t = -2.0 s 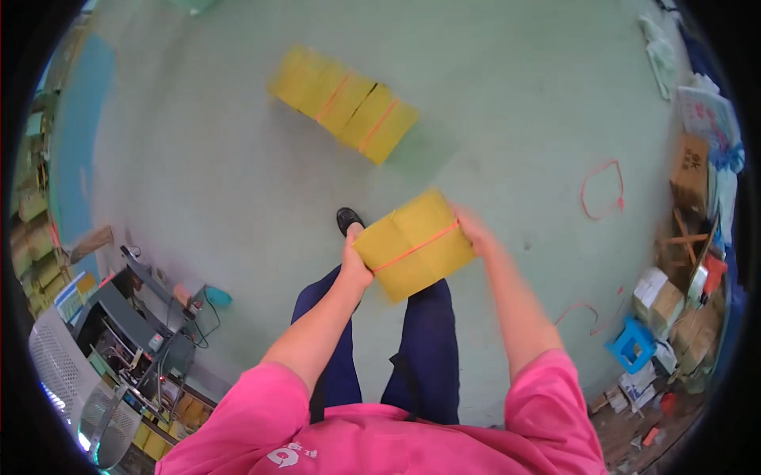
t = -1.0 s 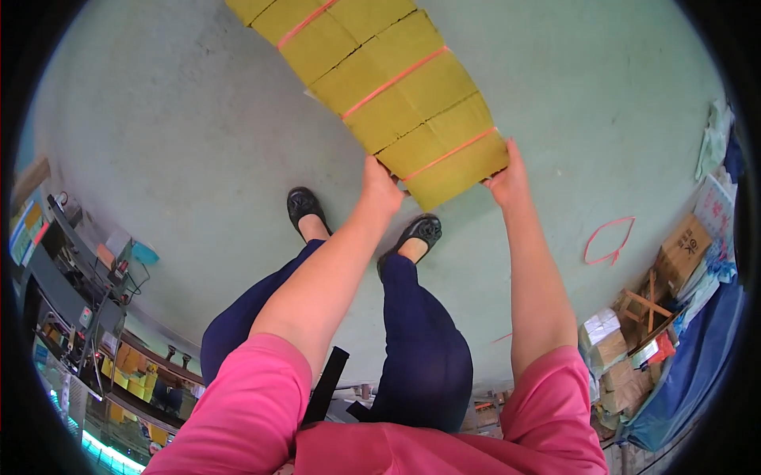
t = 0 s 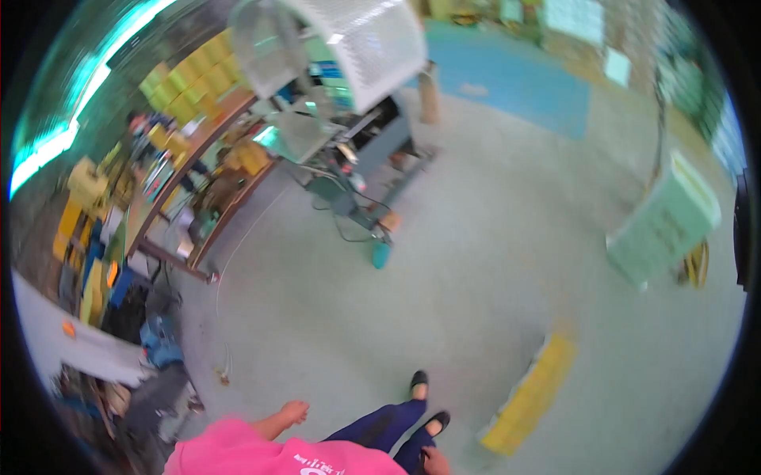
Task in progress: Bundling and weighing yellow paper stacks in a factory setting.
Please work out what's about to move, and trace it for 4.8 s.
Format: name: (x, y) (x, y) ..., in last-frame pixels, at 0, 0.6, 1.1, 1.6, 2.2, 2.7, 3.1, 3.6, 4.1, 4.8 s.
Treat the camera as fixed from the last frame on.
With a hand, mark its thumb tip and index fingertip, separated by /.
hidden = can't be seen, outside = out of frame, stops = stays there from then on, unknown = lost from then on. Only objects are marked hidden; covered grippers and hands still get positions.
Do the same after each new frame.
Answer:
left hand: (310, 407)/(309, 411) (254, 395)/(261, 400) (217, 332)/(223, 337) (163, 214)/(164, 216) (157, 177)/(151, 181) (151, 182)/(152, 184) stops
right hand: (420, 455)/(422, 448) (355, 349)/(362, 347) (314, 286)/(321, 286) (248, 191)/(250, 194) (191, 181)/(191, 186) (160, 167)/(158, 171) (153, 174)/(152, 177) stops

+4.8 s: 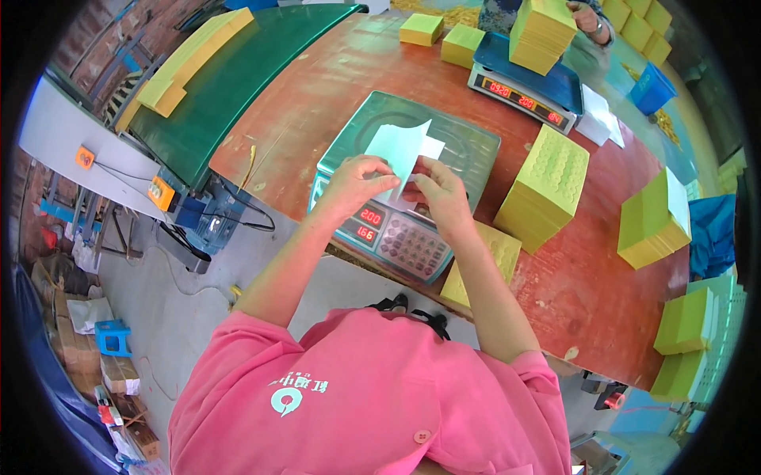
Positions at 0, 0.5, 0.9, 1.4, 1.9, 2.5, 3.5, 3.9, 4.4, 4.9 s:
yellow paper stack: (654, 220) (654, 220) (654, 220) (654, 220) (651, 218) (609, 225) (550, 349) outside (477, 473) outside
white paper sheet: (398, 150) (396, 147) (400, 164) (535, 257) (659, 307) (646, 231) (550, 441) outside outside outside
left hand: (398, 181)/(390, 180) (398, 176)/(386, 175) (359, 169)/(354, 169) (495, 215)/(501, 213) (683, 180)/(675, 161) (665, 224)/(664, 208) (583, 358)/(589, 353) outside outside outside
right hand: (417, 177)/(413, 160) (414, 181)/(410, 162) (426, 182)/(435, 152) (536, 269)/(544, 261) (648, 313)/(648, 302) (638, 245)/(634, 238) (526, 456)/(527, 449) outside outside outside

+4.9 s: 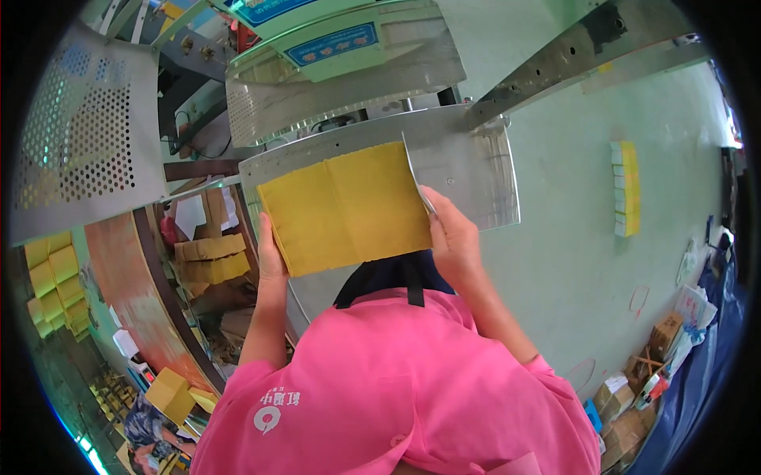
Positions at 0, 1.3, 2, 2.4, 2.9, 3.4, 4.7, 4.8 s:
yellow paper stack: (345, 209) (374, 157) (426, 121) (413, 118) (433, 114) (424, 112) (386, 180) (386, 181)
left hand: (259, 215)/(286, 202) (344, 211)/(338, 197) (395, 173)/(362, 127) (389, 181)/(354, 135) (398, 174)/(370, 130) (387, 171)/(356, 119) (297, 177)/(326, 165) (300, 181)/(329, 167)
right hand: (439, 215)/(429, 192) (446, 152)/(439, 134) (474, 167)/(475, 123) (375, 132)/(363, 68) (366, 162)/(346, 126) (476, 152)/(482, 132) (468, 160)/(453, 142) (462, 165)/(448, 143)

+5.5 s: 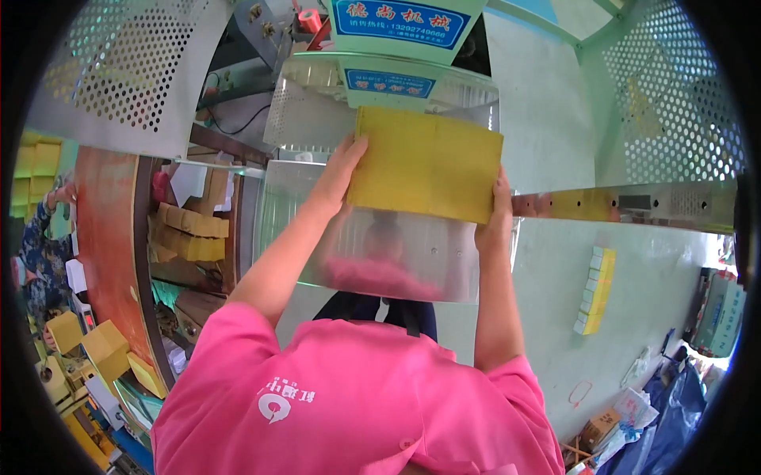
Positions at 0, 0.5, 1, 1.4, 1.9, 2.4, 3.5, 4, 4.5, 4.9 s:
yellow paper stack: (424, 165) (425, 163) (426, 165) (426, 161) (408, 162) (403, 205) (352, 227) (505, 362) (571, 381) (606, 370)
white paper sheet: hidden hidden hidden (489, 166) (477, 182) (466, 197) (410, 202) hidden hidden hidden
left hand: (363, 138)/(373, 132) (367, 154)/(369, 133) (373, 156)/(378, 136) (376, 155)/(379, 140) (356, 145)/(368, 138) (342, 199)/(349, 184) (292, 207)/(307, 208) (517, 326)/(514, 323) (593, 358)/(586, 360) (620, 345)/(615, 351)
right hand: (499, 180)/(491, 161) (497, 182)/(486, 160) (494, 186)/(483, 161) (490, 180)/(478, 159) (467, 174)/(459, 162) (460, 226)/(459, 202) (427, 225)/(422, 220) (523, 377)/(523, 367) (572, 395)/(571, 388) (609, 382)/(607, 376)

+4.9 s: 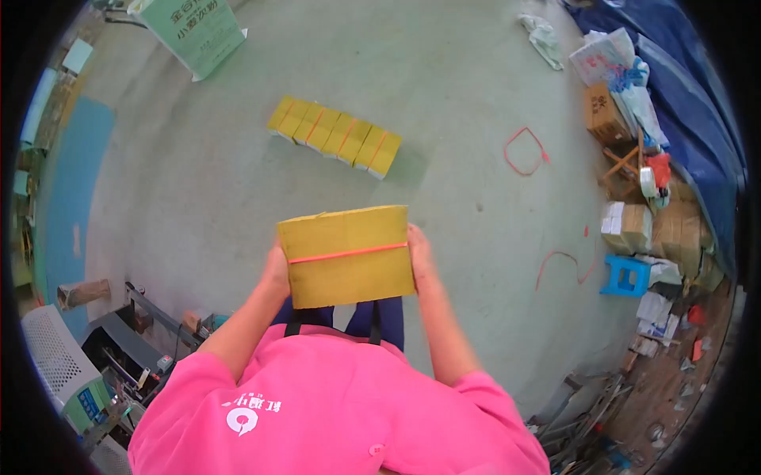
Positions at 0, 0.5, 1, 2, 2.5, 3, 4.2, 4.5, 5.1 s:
yellow paper stack: (347, 255) (414, 207) (418, 185) (411, 176) (411, 176) hidden hidden hidden hidden
left hand: (287, 232)/(309, 231) (373, 211)/(387, 205) (389, 199)/(397, 194) (373, 197)/(372, 206) (402, 313)/(416, 309) (490, 349)/(491, 339) outside stops
right hand: (403, 230)/(396, 225) (431, 171)/(425, 174) (419, 155)/(416, 161) (444, 176)/(448, 182) (457, 254)/(446, 248) (404, 260)/(398, 258) (291, 445)/(290, 440) (302, 454)/(298, 449) outside

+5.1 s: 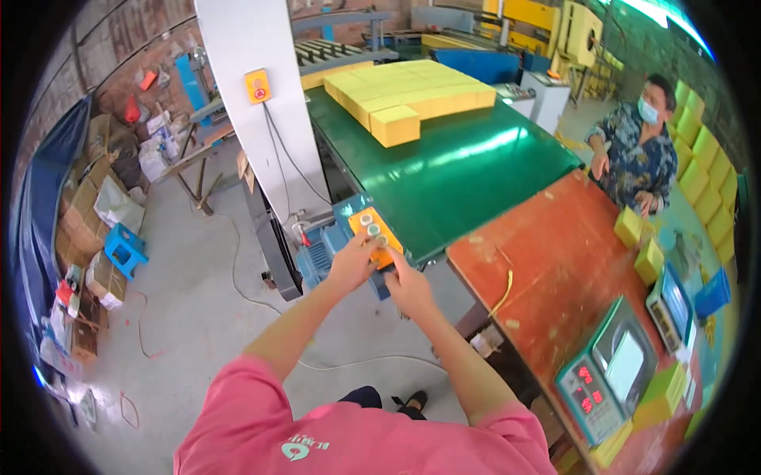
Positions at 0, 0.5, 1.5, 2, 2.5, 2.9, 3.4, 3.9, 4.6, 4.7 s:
right hand: (390, 278)/(393, 253) (390, 255)/(390, 239) (390, 256)/(391, 241) (381, 260)/(387, 243) (380, 258)/(387, 241) (380, 263)/(387, 244) (390, 257)/(389, 243) (400, 257)/(399, 241) (392, 260)/(392, 244) (390, 257)/(389, 242)

